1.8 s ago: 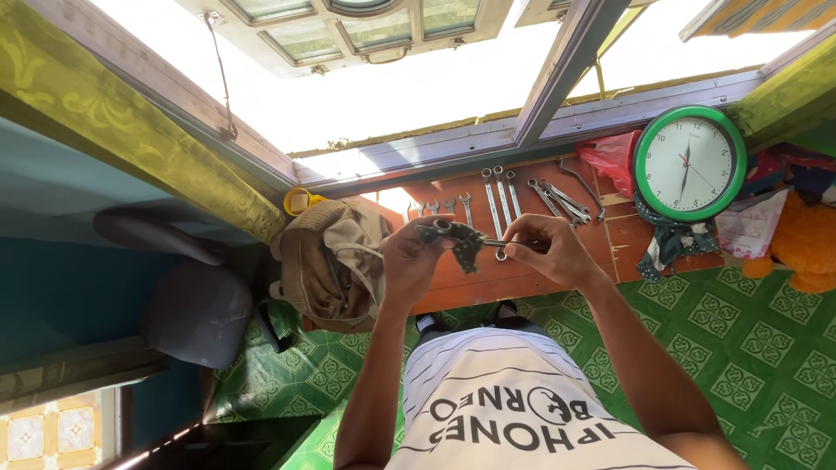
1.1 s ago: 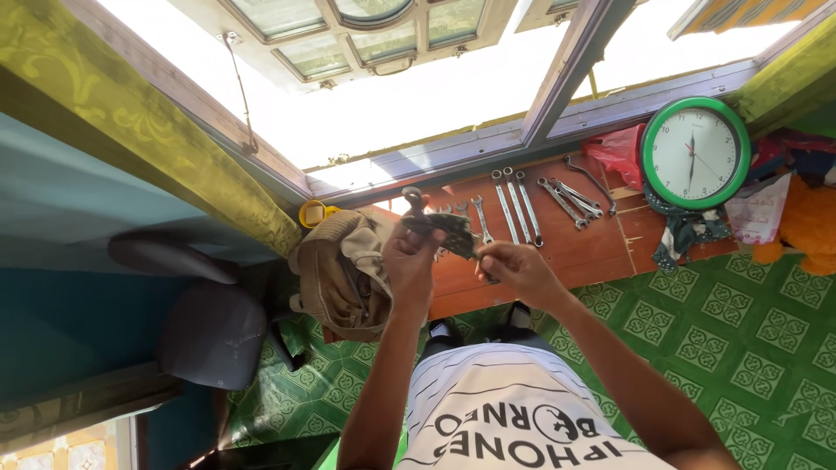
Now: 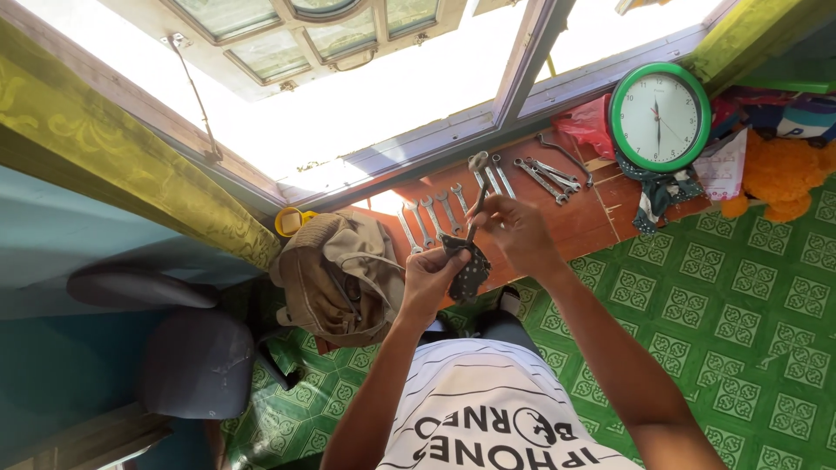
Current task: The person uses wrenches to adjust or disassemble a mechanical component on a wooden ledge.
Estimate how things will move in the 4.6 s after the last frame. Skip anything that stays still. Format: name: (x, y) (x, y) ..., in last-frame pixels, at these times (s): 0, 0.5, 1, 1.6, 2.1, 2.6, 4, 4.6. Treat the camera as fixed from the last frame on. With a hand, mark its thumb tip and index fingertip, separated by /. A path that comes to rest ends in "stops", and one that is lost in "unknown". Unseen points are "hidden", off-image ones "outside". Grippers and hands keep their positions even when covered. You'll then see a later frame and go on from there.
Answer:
dark green polka-dot cloth: (468, 268) (460, 269) (454, 268) (468, 257) (492, 248) (509, 194) (567, 152) (586, 161)
offset double-ring wrench: (478, 202) (489, 198) (478, 201) (514, 199) (539, 200) (516, 198) (534, 142) (547, 146)
left hand: (463, 254)/(471, 254) (456, 255)/(463, 252) (456, 259)/(466, 255) (472, 254)/(477, 238) (486, 249)/(493, 227) (497, 203)/(505, 186) (564, 148)/(556, 132) (585, 153)/(581, 143)
right hand: (477, 221)/(475, 216) (483, 216)/(491, 202) (469, 228)/(466, 214) (499, 210)/(511, 204) (522, 214)/(529, 205) (518, 218)/(520, 223) (579, 155)/(575, 175) (569, 153)/(577, 166)

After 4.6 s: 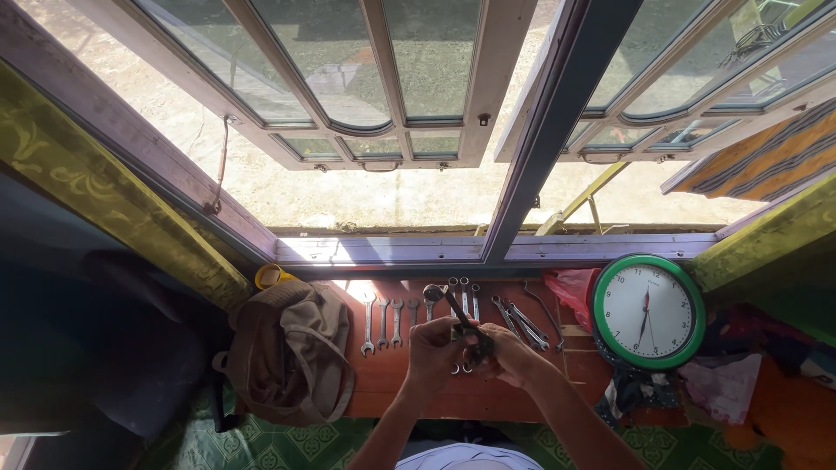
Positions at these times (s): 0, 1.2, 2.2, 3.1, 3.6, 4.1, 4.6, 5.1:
dark green polka-dot cloth: (473, 345) (401, 296) (404, 339) (406, 404) (417, 381) (387, 376) (401, 372) (401, 372)
offset double-ring wrench: (455, 311) (436, 316) (370, 329) (426, 344) (490, 332) (513, 305) (510, 292) (507, 285)
left hand: (474, 337)/(474, 325) (384, 310)/(381, 284) (375, 341)/(381, 323) (391, 390)/(402, 377) (428, 375)/(430, 367) (411, 369)/(394, 357) (431, 362)/(373, 359) (442, 359)/(381, 353)
right hand: (473, 326)/(475, 342) (476, 315)/(468, 347) (398, 385)/(396, 365) (407, 359)/(409, 349) (483, 337)/(483, 324) (511, 311)/(504, 300) (505, 300)/(504, 292) (504, 291)/(505, 284)

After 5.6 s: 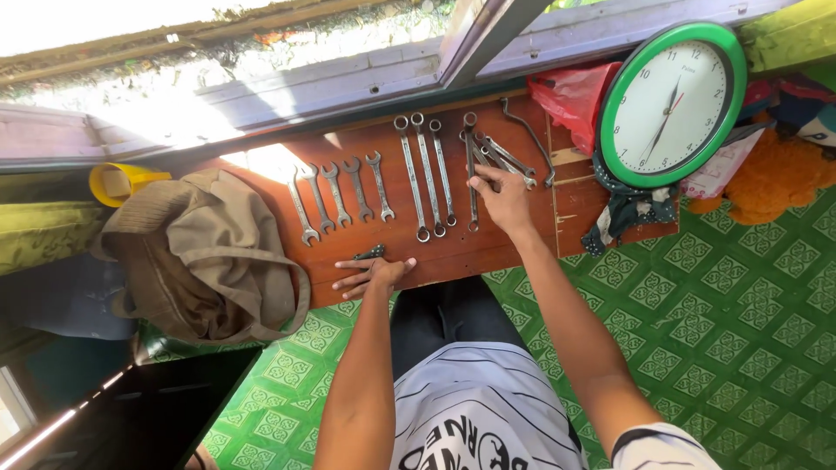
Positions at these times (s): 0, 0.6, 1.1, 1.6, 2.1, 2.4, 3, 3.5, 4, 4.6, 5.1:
left hand: (416, 258)/(344, 268) (413, 250)/(338, 262) (416, 254)/(361, 256) (416, 252)/(352, 256) (417, 251)/(362, 256) (415, 252)/(383, 256) (416, 249)/(346, 257) (414, 253)/(381, 258) stops
right hand: (472, 179)/(471, 166) (465, 167)/(467, 155) (463, 169)/(464, 156) (463, 166)/(463, 157) (466, 163)/(466, 163) (466, 164)/(468, 160) (465, 166)/(467, 162) (465, 167)/(466, 164) (466, 170)/(469, 166) (517, 150)/(519, 145) (488, 166)/(496, 157)

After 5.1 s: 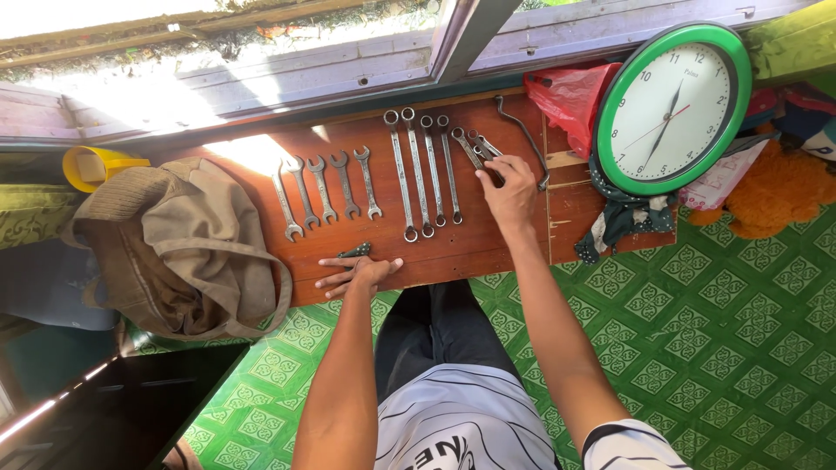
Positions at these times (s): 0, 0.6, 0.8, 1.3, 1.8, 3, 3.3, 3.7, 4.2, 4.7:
dark green polka-dot cloth: (357, 251) (357, 251) (357, 251) (357, 251) (357, 251) (357, 251) (355, 279) (357, 263) (345, 293) (323, 393)
large combination wrench: (474, 158) (481, 155) (494, 151) (497, 151) (491, 162) (437, 219) (446, 224) (445, 225) (344, 366) outside
bunch of small steel wrenches: (486, 149) (490, 145) (503, 143) (523, 146) stops
left hand: (402, 262)/(370, 267) (401, 257)/(322, 265) (404, 260)/(355, 267) (400, 259)/(322, 268) (408, 262)/(343, 266) (400, 254)/(321, 264) (363, 274)/(347, 271) (365, 255)/(362, 247) (353, 311)/(344, 282) (308, 407)/(306, 396)
right hand: (480, 171)/(488, 162) (482, 170)/(490, 161) (493, 165)/(501, 156) (494, 163)/(504, 158) (490, 168)/(496, 165) (443, 208)/(441, 195) (455, 212)/(450, 197) (458, 206)/(452, 191) (366, 297)/(368, 278) (341, 398)/(350, 373)

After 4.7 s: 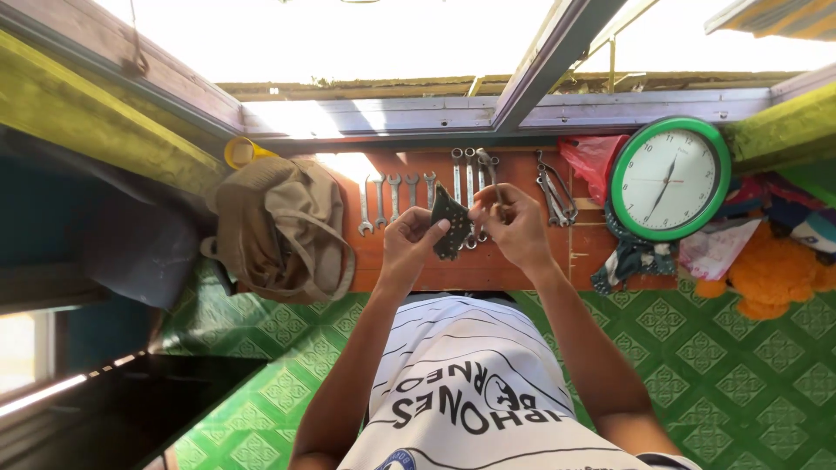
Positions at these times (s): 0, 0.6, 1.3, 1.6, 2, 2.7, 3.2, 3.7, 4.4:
dark green polka-dot cloth: (449, 223) (403, 228) (352, 249) (392, 278) (351, 246) (385, 278) (367, 260) (367, 262) (366, 267)
large combination wrench: (496, 193) (427, 258) (383, 292) (391, 281) (386, 289) (389, 283) (385, 286) (383, 283) (367, 259)
left hand: (444, 222)/(441, 220) (376, 239)/(396, 215) (351, 264)/(352, 248) (384, 296)/(389, 280) (345, 268)/(350, 245) (381, 296)/(383, 280) (362, 280)/(364, 259) (365, 279)/(366, 263) (364, 286)/(368, 273)
right hand: (469, 214)/(475, 203) (425, 263)/(422, 266) (402, 318)/(391, 332) (413, 307)/(401, 324) (409, 311)/(401, 333) (411, 306)/(401, 330) (401, 308)/(389, 315) (402, 314)/(390, 316) (381, 312)/(384, 296)

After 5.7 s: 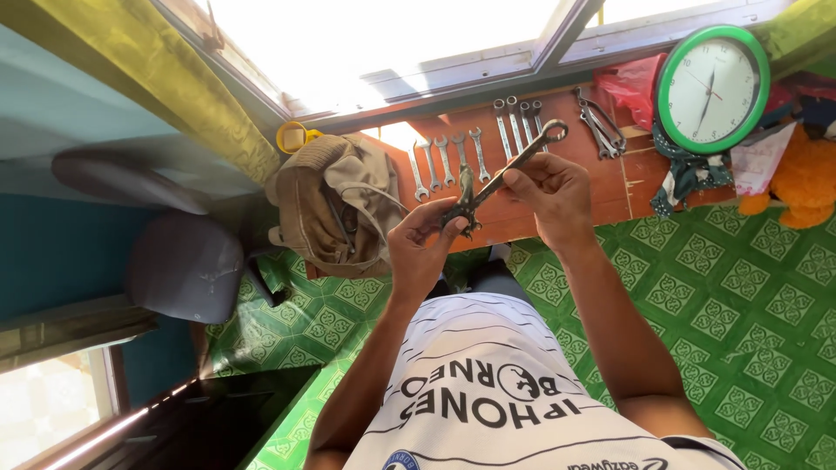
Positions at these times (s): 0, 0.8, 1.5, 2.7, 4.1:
dark green polka-dot cloth: (464, 206) (492, 235) (496, 211) (522, 225) (625, 189)
large combination wrench: (507, 174) (524, 188) (550, 174) (593, 160) (610, 158)
left hand: (463, 222)/(457, 199) (494, 230)/(492, 219) (491, 223)/(489, 205) (535, 214)/(529, 213) (617, 177)/(614, 159)
right hand: (512, 174)/(511, 165) (513, 204)/(505, 197) (532, 184)/(535, 176) (562, 193)/(569, 157) (628, 182)/(615, 172)

